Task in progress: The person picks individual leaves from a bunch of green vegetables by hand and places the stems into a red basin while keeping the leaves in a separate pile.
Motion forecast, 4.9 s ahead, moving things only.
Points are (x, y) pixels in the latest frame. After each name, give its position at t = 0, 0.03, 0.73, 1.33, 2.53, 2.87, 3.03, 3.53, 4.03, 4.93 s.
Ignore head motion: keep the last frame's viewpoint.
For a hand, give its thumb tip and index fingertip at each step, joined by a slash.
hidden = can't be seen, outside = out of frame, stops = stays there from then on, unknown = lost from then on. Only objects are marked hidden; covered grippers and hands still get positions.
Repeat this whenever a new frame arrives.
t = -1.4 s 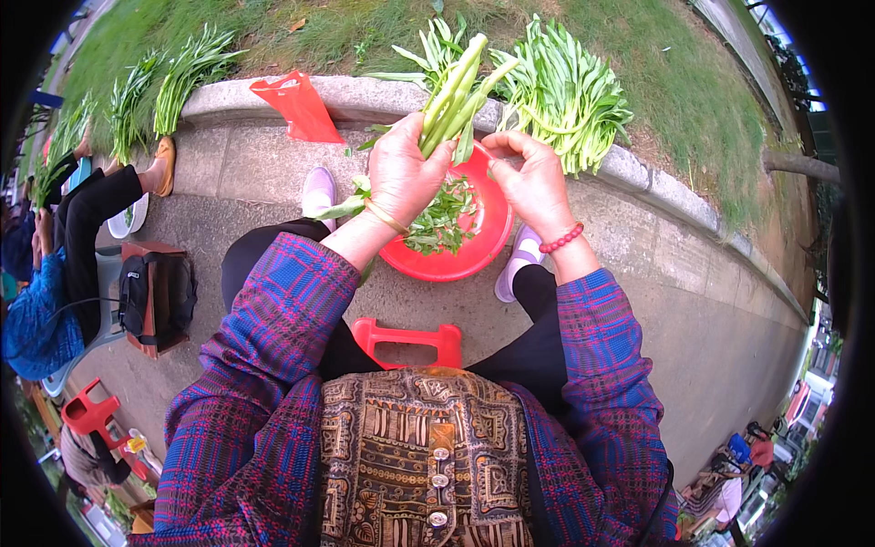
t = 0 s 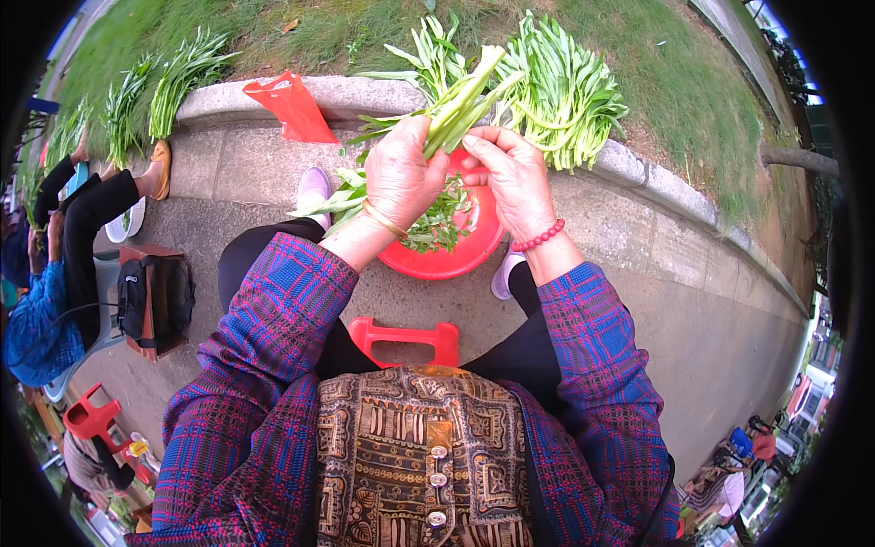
bunch of leafy green stalks: (440, 131) (440, 131) (434, 130) (416, 142) (433, 169) (422, 157) (417, 141) (454, 140) (471, 140) (479, 144)
left hand: (440, 149)/(429, 139) (439, 149)/(429, 139) (444, 148)/(429, 136) (437, 146)/(439, 129) (430, 170)/(452, 149) (434, 158)/(441, 138) (431, 151)/(430, 131) (472, 194)/(460, 152) (469, 203)/(465, 163) (454, 154)/(450, 148)
right hand: (471, 136)/(467, 138) (470, 136)/(466, 138) (474, 136)/(465, 135) (477, 165)/(474, 167) (474, 147)/(463, 144) (470, 167)/(473, 166) (462, 169)/(476, 150) (462, 148)/(458, 140) (489, 133)/(474, 133) (487, 123)/(474, 108)

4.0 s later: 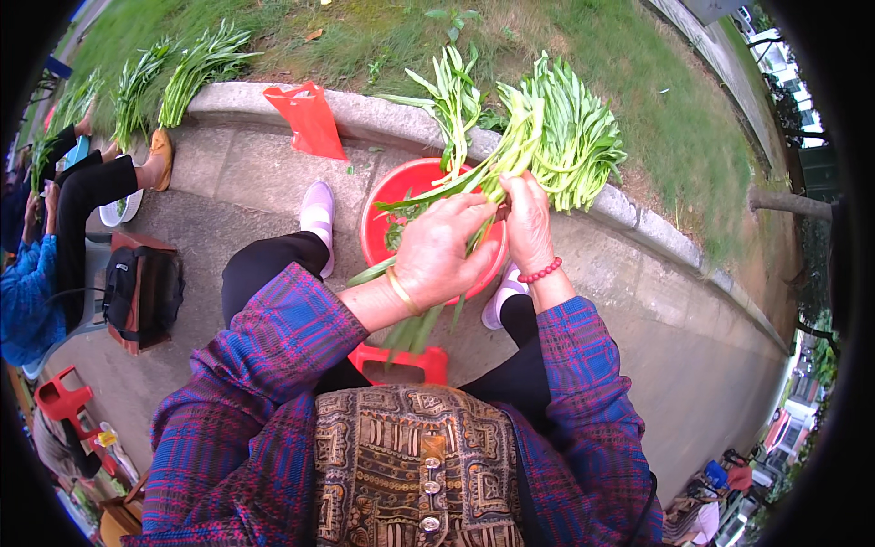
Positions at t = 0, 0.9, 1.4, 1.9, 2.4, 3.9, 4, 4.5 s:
bunch of leafy green stalks: (492, 181) (500, 186) (505, 187) (501, 194) (502, 181) (526, 185) (526, 184) (529, 193)
left hand: (486, 239)/(487, 202) (476, 191)/(472, 185) (476, 185)/(473, 173) (489, 205)/(489, 207) (474, 199)/(462, 192) (465, 198)/(464, 200) (454, 188)/(456, 191) (431, 155)/(432, 160)
right hand: (508, 175)/(493, 173) (511, 167)/(499, 151) (510, 166)/(506, 153) (503, 168)/(497, 155) (520, 161)/(510, 140) (569, 145)/(559, 130) (569, 144)/(560, 129) (569, 146)/(566, 135)

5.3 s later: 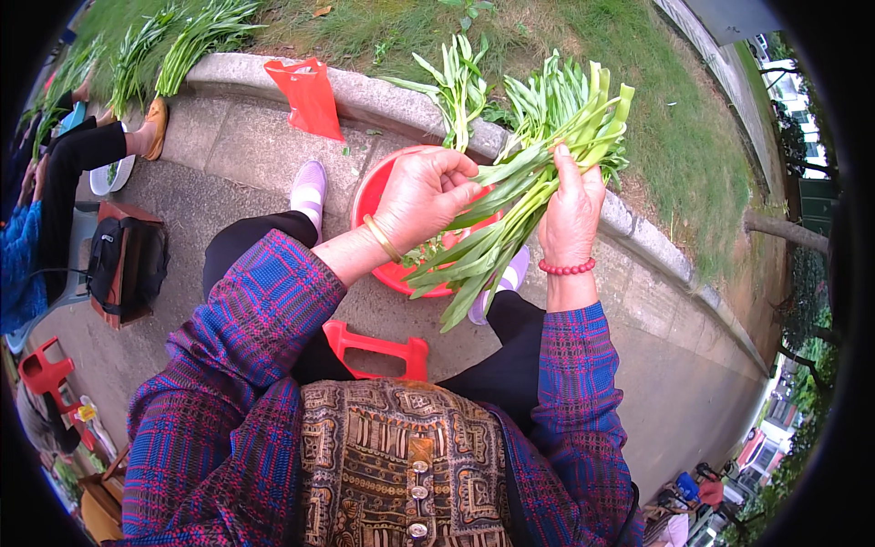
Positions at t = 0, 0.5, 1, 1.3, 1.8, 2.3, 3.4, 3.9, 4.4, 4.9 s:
bunch of leafy green stalks: (533, 189) (535, 189) (535, 189) (536, 186) (530, 190) (532, 189) (589, 210) (577, 218) (549, 194) (550, 191)
left hand: (475, 191)/(472, 179) (476, 184)/(473, 187) (477, 183)/(480, 183) (462, 165)/(471, 168) (485, 173)/(482, 167) (475, 167)/(475, 166) (461, 196)/(461, 189) (511, 221)/(516, 223) (459, 165)/(466, 167) (445, 179)/(447, 172)
right hand: (567, 148)/(561, 135) (564, 151)/(561, 139) (564, 149)/(562, 142) (570, 146)/(567, 139) (565, 147)/(561, 135) (562, 147)/(557, 139) (663, 195)/(646, 169) (650, 192)/(628, 169) (602, 160)/(590, 142) (606, 154)/(600, 143)

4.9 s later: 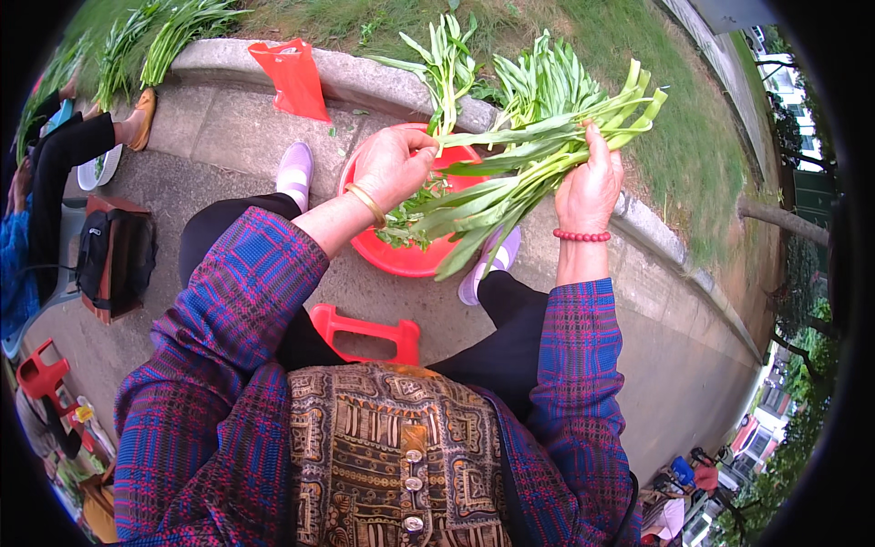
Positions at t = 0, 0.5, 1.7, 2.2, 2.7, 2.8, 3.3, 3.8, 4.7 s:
bunch of leafy green stalks: (540, 164) (535, 168) (533, 165) (521, 167) (516, 162) (507, 161) (442, 147) (411, 148) (407, 140)
left hand: (431, 154)/(433, 147) (434, 148)/(423, 147) (400, 103)/(413, 106) (377, 108)/(387, 119) (431, 166)/(431, 150) (459, 187)/(458, 158) (442, 170)/(450, 145) (424, 134)/(438, 120) (400, 126)/(426, 113)
right hand: (598, 126)/(592, 115) (594, 127)/(594, 117) (578, 123)/(575, 116) (577, 122)/(574, 115) (546, 121)/(548, 116) (529, 120)/(533, 117) (455, 128)/(457, 121) (491, 143)/(483, 142) (453, 160)/(444, 157)

